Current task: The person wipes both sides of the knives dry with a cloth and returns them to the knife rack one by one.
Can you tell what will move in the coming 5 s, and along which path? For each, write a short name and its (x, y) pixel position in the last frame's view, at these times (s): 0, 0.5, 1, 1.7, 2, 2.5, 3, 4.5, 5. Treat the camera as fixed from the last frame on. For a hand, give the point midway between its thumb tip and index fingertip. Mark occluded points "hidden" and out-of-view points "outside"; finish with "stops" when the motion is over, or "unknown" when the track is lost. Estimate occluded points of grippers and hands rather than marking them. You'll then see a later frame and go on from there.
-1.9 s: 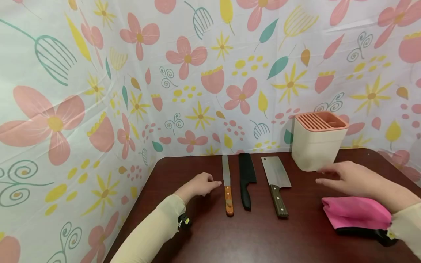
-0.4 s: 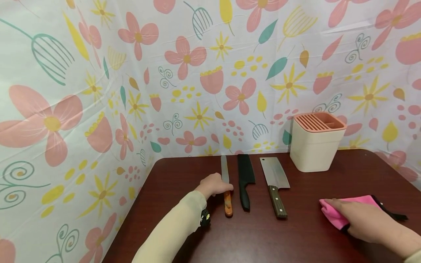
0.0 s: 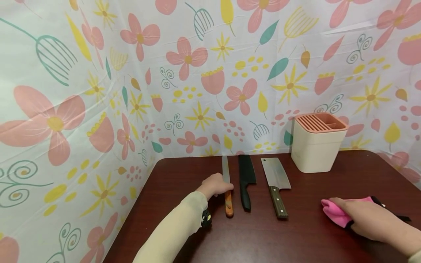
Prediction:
slim knife with orange wooden handle: (227, 184) (226, 184) (224, 184) (222, 180) (223, 180) (226, 178) (230, 174) (237, 162) (238, 163)
pink cloth with black trim: (349, 211) (348, 212) (345, 208) (345, 199) (345, 188) (329, 166) (303, 128) (229, 129) (231, 133)
left hand: (234, 189) (233, 188) (230, 186) (231, 185) (231, 185) (234, 183) (239, 180) (247, 170) (249, 172)
right hand: (346, 214) (347, 213) (350, 209) (354, 201) (351, 191) (336, 166) (309, 126) (236, 126) (237, 130)

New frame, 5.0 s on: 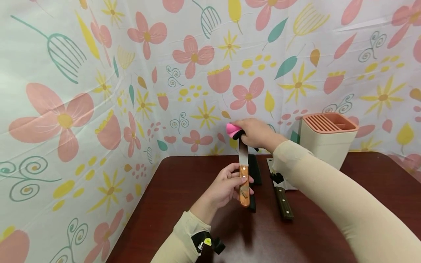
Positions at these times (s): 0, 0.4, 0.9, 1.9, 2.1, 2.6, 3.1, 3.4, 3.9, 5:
pink cloth with black trim: (237, 132) (235, 136) (235, 143) (234, 156) (234, 156) (233, 160) (231, 158) (232, 158) (233, 157) (237, 117)
right hand: (242, 130) (242, 134) (242, 141) (241, 153) (241, 154) (241, 158) (237, 157) (237, 158) (241, 156) (245, 115)

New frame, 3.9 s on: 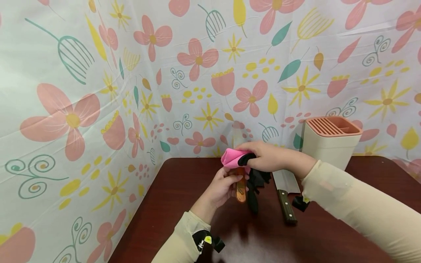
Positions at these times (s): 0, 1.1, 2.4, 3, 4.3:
pink cloth with black trim: (237, 159) (240, 119) (239, 134) (233, 142) (234, 158)
right hand: (245, 158) (249, 117) (247, 133) (241, 140) (240, 156)

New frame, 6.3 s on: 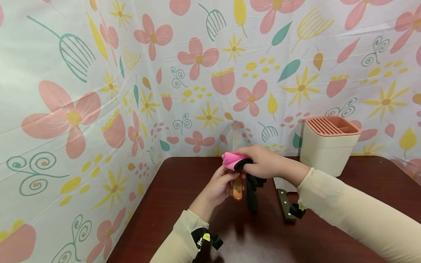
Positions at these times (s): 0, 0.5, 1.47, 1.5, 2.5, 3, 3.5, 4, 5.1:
pink cloth with black trim: (236, 161) (236, 160) (235, 165) (235, 165) (233, 167) (234, 175) (239, 182) (241, 191) (239, 174)
left hand: (247, 169) (244, 165) (241, 165) (241, 165) (240, 165) (238, 162) (243, 165) (243, 168) (243, 171)
right hand: (241, 161) (241, 160) (246, 163) (246, 163) (241, 166) (244, 173) (250, 182) (251, 193) (247, 171)

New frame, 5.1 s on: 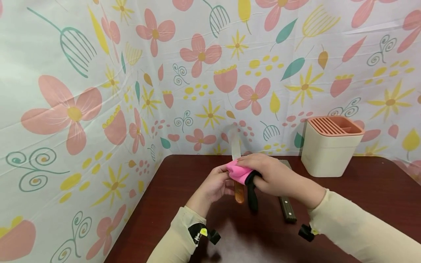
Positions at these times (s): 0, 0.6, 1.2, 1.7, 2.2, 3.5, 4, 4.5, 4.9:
slim knife with orange wooden handle: (237, 161) (234, 160) (234, 163) (234, 163) (233, 162) (232, 161) (232, 163) (230, 161) (227, 159)
pink cloth with black trim: (241, 173) (237, 175) (238, 186) (240, 195) (241, 198) (236, 179) (235, 191) (236, 201) (240, 206)
left hand: (245, 170) (244, 165) (244, 166) (242, 166) (243, 166) (242, 167) (240, 167) (238, 165) (235, 162)
right hand: (249, 170) (246, 175) (248, 186) (249, 195) (251, 199) (246, 178) (246, 191) (245, 201) (249, 203)

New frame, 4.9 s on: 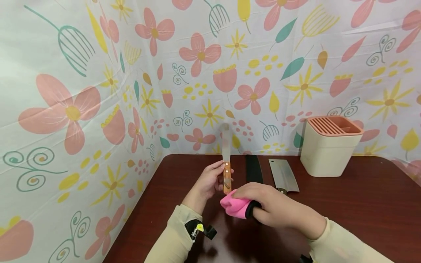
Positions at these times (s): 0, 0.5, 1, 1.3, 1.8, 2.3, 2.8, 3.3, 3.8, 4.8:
slim knife with orange wooden handle: (226, 159) (228, 161) (228, 161) (227, 162) (230, 165) (230, 164) (232, 164) (235, 164) (237, 164) (239, 162)
pink cloth with black trim: (239, 206) (259, 195) (265, 192) (269, 191) (270, 191) (271, 190) (274, 188) (279, 178) (271, 145) (235, 125)
left hand: (234, 162) (236, 163) (237, 165) (239, 166) (239, 171) (240, 168) (243, 169) (245, 169) (248, 169) (249, 167)
right hand: (248, 203) (264, 191) (268, 188) (274, 188) (275, 188) (277, 187) (279, 185) (285, 175) (277, 141) (244, 125)

